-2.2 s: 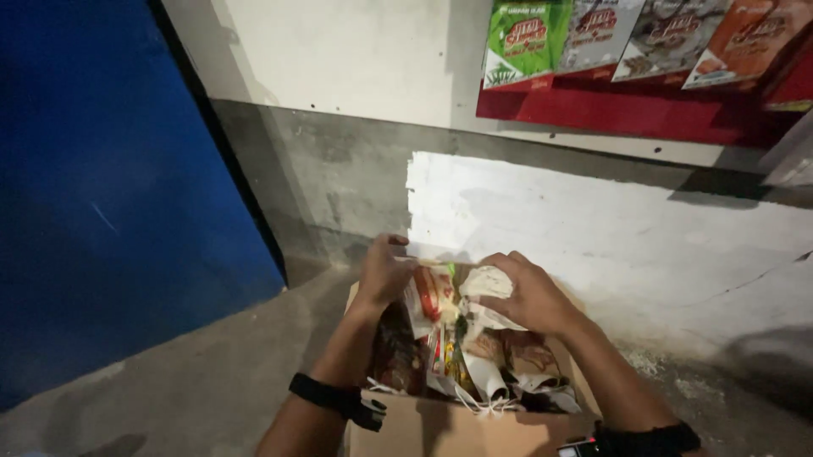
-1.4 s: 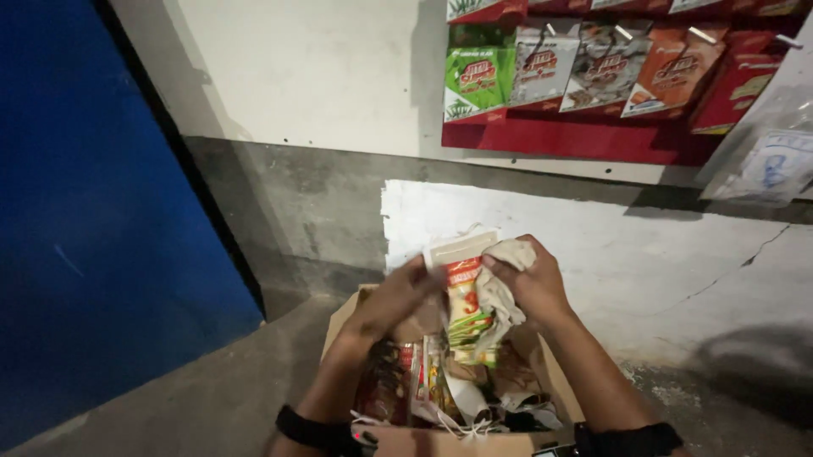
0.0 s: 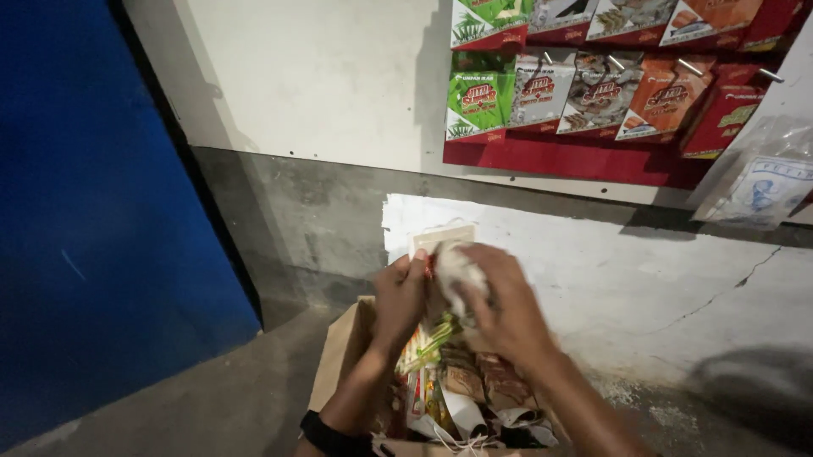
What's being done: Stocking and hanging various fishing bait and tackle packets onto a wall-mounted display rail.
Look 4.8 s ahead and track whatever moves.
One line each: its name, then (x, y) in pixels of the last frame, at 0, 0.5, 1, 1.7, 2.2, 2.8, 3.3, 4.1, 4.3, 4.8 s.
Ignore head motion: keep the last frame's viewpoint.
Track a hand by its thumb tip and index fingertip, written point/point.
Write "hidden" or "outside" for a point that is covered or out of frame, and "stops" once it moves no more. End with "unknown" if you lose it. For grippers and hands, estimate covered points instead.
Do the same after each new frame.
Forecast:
strip of red, yellow and green '34' bait packets: (434, 320) (439, 319) (425, 320) (430, 320) (467, 334) (467, 344) (438, 306) (427, 292) stops
off-white cloth rag: (460, 279) (490, 271) (464, 296) (479, 326) (481, 268) (477, 262) (453, 300) (472, 336) (484, 315) (482, 356)
left hand: (419, 253)/(431, 272) (411, 254)/(426, 271) (401, 249)/(418, 261) (413, 253)/(429, 264) (461, 274)/(472, 284) (462, 272)/(474, 279) (426, 249)/(439, 248) (407, 237)/(419, 235) (401, 236)/(416, 236) (406, 239)/(424, 243)
right hand: (466, 289)/(464, 251) (478, 276)/(484, 243) (476, 310)/(452, 271) (476, 306)/(472, 261) (485, 288)/(472, 239) (484, 267)/(485, 226) (467, 321)/(447, 277) (469, 302)/(457, 263) (496, 303)/(489, 271) (475, 321)/(466, 294)

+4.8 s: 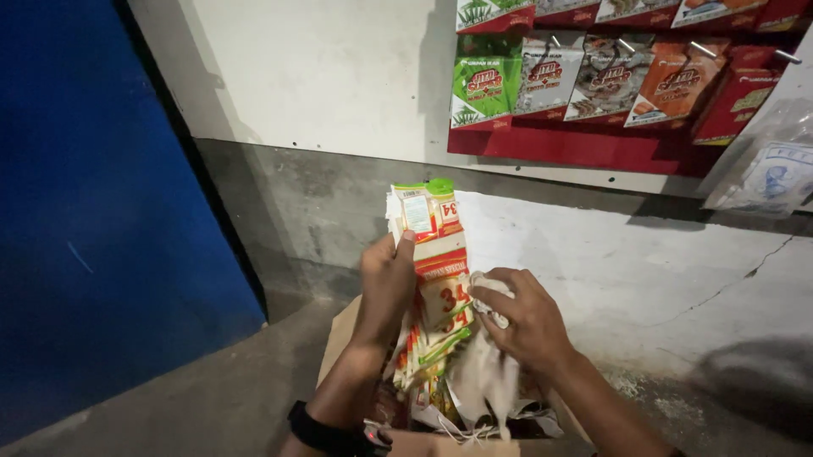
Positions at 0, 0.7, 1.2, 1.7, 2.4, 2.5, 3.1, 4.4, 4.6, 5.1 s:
strip of red, yellow and green '34' bait packets: (436, 289) (484, 310) (470, 310) (467, 327) (440, 258) (439, 256) (435, 275) (466, 273) (474, 269) (449, 240)
off-white cloth rag: (488, 349) (522, 337) (536, 279) (480, 257) (468, 292) (462, 294) (517, 291) (501, 336) (509, 332) (482, 302)
left hand: (410, 232)/(428, 236) (480, 274)/(490, 284) (460, 262)/(466, 266) (458, 265)/(465, 269) (428, 235)/(438, 233) (423, 236)/(433, 231) (403, 222)/(414, 219) (467, 265)/(467, 242) (488, 307)/(472, 242) (459, 247)/(461, 244)
right hand: (480, 315)/(471, 287) (523, 259)/(522, 251) (537, 241)/(561, 221) (486, 255)/(489, 230) (457, 316)/(465, 283) (460, 319)/(468, 290) (531, 264)/(529, 240) (493, 265)/(490, 273) (506, 253)/(499, 257) (507, 258)/(523, 247)

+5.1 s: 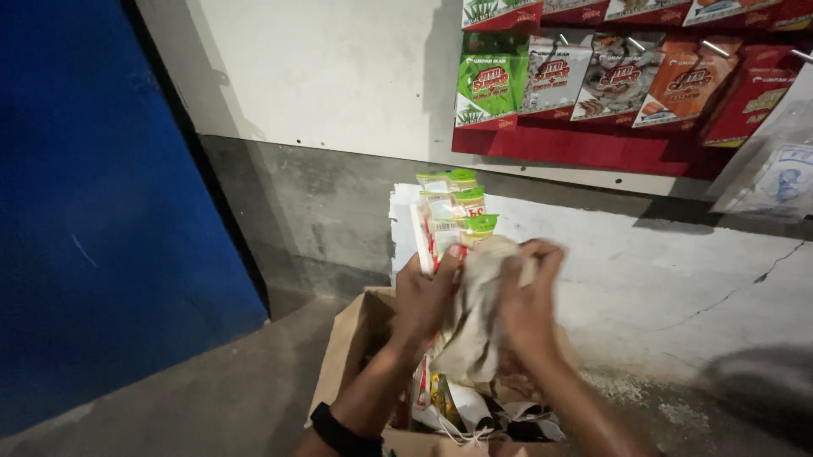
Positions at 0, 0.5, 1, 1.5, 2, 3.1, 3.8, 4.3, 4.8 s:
strip of red, yellow and green '34' bait packets: (448, 241) (437, 257) (433, 257) (422, 254) (430, 264) (428, 250) (445, 243) (433, 249) (426, 258)
off-white cloth rag: (480, 305) (460, 311) (461, 283) (499, 340) (484, 356) (450, 294) (494, 300) (470, 327) (501, 362)
left hand: (458, 249)/(460, 246) (417, 229)/(432, 232) (416, 228)/(427, 223) (396, 218)/(405, 215) (412, 226)/(420, 219) (407, 223)/(422, 219) (448, 236)/(455, 231) (403, 210)/(416, 207) (398, 213)/(408, 207)
right hand: (506, 260)/(522, 249) (461, 346)/(451, 320) (467, 314)/(463, 274) (476, 314)/(477, 301) (472, 311)/(470, 302) (460, 334)/(445, 292) (511, 272)/(536, 245) (490, 309)/(502, 278) (463, 317)/(468, 300)

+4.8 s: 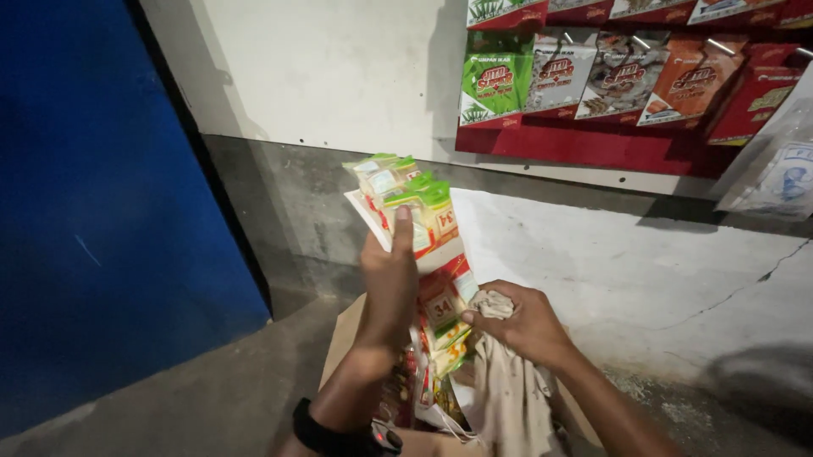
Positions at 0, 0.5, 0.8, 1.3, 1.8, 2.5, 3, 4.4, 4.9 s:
strip of red, yellow and green '34' bait packets: (429, 256) (456, 255) (481, 251) (456, 256) (457, 242) (416, 240) (417, 243) (428, 238) (412, 231)
off-white cloth rag: (506, 362) (517, 344) (505, 339) (505, 332) (476, 332) (484, 335) (461, 342) (461, 319) (447, 353)
left hand: (401, 211)/(411, 205) (457, 243)/(454, 228) (491, 322)/(484, 249) (465, 270)/(465, 262) (448, 255)/(457, 245) (396, 220)/(412, 209) (396, 224)/(412, 213) (431, 249)/(432, 241) (394, 213)/(400, 198)
right hand: (467, 316)/(472, 300) (493, 287)/(492, 287) (518, 264)/(512, 272) (514, 244)/(511, 245) (483, 299)/(489, 269) (497, 327)/(497, 302) (467, 331)/(469, 299) (457, 323)/(451, 289) (457, 347)/(447, 331)

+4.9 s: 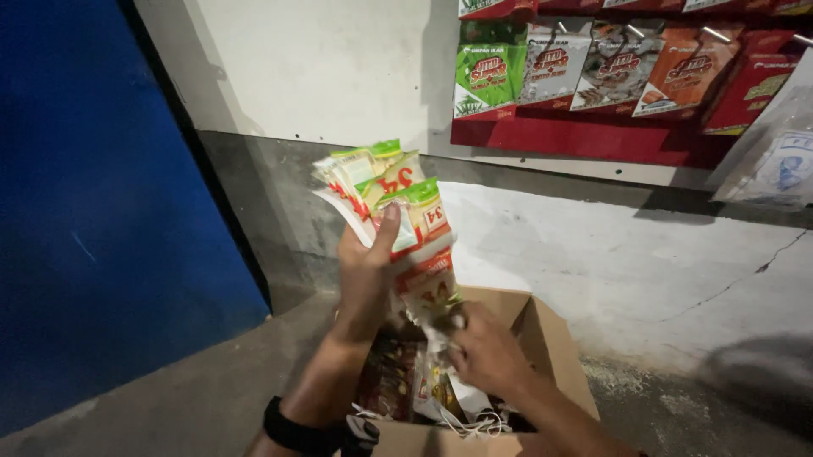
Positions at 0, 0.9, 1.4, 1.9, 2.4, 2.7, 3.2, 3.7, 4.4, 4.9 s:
strip of red, yellow and green '34' bait packets: (409, 226) (418, 237) (449, 236) (428, 225) (423, 229) (416, 226) (419, 232) (413, 228) (441, 233) (416, 226)
off-white cloth rag: (445, 349) (489, 359) (497, 345) (452, 314) (468, 329) (476, 337) (487, 349) (498, 353) (501, 334) (432, 344)
left hand: (391, 208)/(397, 193) (414, 223)/(408, 208) (474, 305)/(458, 235) (430, 238)/(438, 230) (414, 226)/(426, 213) (412, 228)/(422, 216) (413, 230)/(419, 215) (412, 226)/(414, 212) (467, 286)/(452, 235) (422, 233)/(426, 218)
right hand: (454, 343)/(444, 327) (467, 318)/(466, 299) (492, 261)/(486, 267) (449, 323)/(459, 287) (471, 299)/(475, 272) (467, 295)/(479, 280) (493, 289)/(490, 280) (474, 319)/(473, 310) (500, 256)/(491, 260) (437, 345)/(428, 314)

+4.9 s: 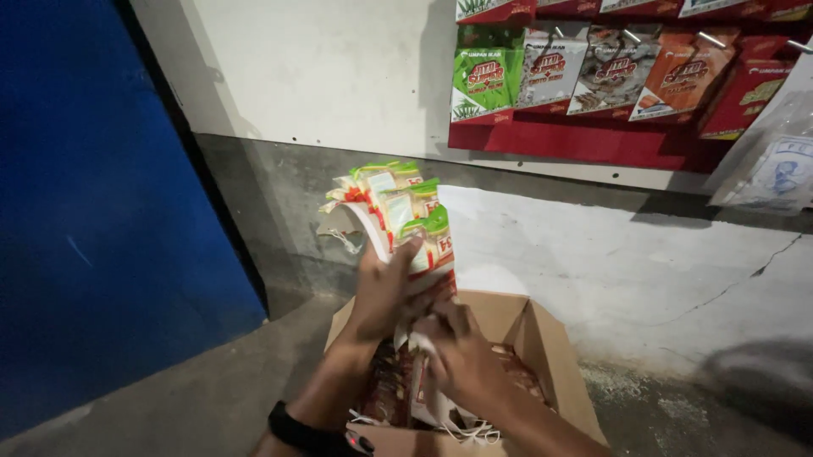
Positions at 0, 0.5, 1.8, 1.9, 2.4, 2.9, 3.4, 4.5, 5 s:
strip of red, yellow and green '34' bait packets: (409, 231) (411, 241) (425, 242) (422, 240) (413, 242) (399, 234) (392, 239) (432, 256) (430, 248)
off-white cloth rag: (426, 349) (479, 359) (470, 293) (454, 278) (431, 336) (455, 346) (477, 354) (507, 356) (492, 332)
left hand: (415, 238)/(419, 223) (403, 231)/(406, 213) (444, 251)/(442, 235) (440, 249)/(441, 235) (411, 226)/(414, 212) (385, 220)/(384, 206) (393, 231)/(381, 212) (453, 270)/(445, 254) (468, 272)/(429, 225)
right hand: (431, 350)/(421, 319) (485, 298)/(482, 289) (489, 268)/(477, 250) (466, 280)/(461, 246) (448, 334)/(450, 300) (466, 318)/(469, 300) (478, 308)/(471, 306) (491, 297)/(482, 294) (504, 261)/(503, 263)

